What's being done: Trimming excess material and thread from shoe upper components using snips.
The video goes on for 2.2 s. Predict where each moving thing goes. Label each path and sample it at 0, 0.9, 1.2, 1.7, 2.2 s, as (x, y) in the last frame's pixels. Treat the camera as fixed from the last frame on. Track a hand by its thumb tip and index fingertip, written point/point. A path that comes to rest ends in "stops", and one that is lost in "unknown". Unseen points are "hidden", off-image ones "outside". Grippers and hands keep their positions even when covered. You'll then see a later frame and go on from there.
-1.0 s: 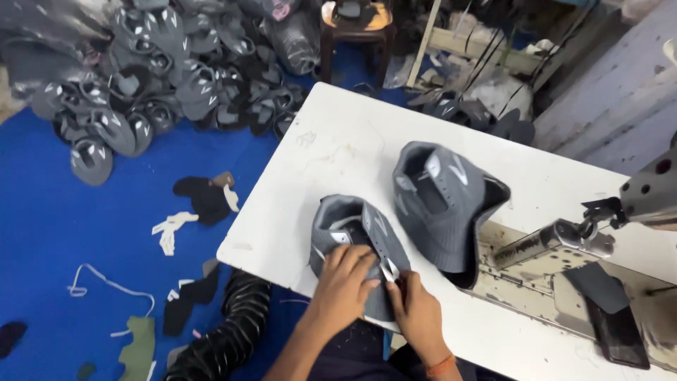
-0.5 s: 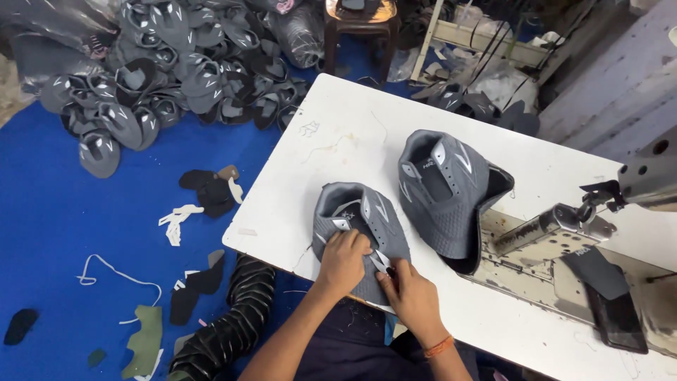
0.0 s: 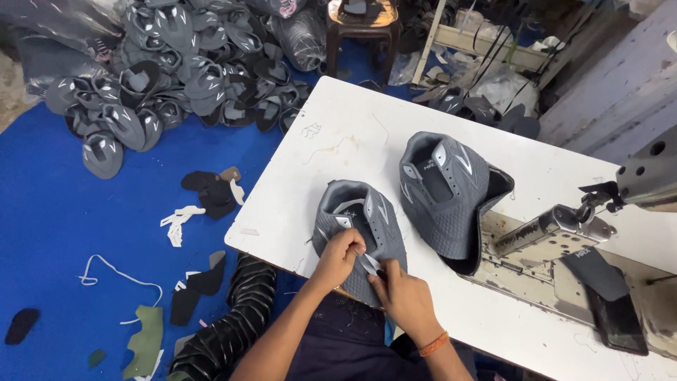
red-handled thread snips: (374, 269) (363, 251) (360, 245) (384, 243) (392, 248)
left hand: (361, 245)/(358, 245) (333, 235)/(331, 241) (333, 235)/(331, 242) (266, 231)/(260, 224) (325, 223)/(328, 230)
right hand: (371, 277)/(385, 267) (361, 262)/(376, 254) (359, 255)/(369, 245) (375, 247)/(391, 238) (377, 247)/(394, 242)

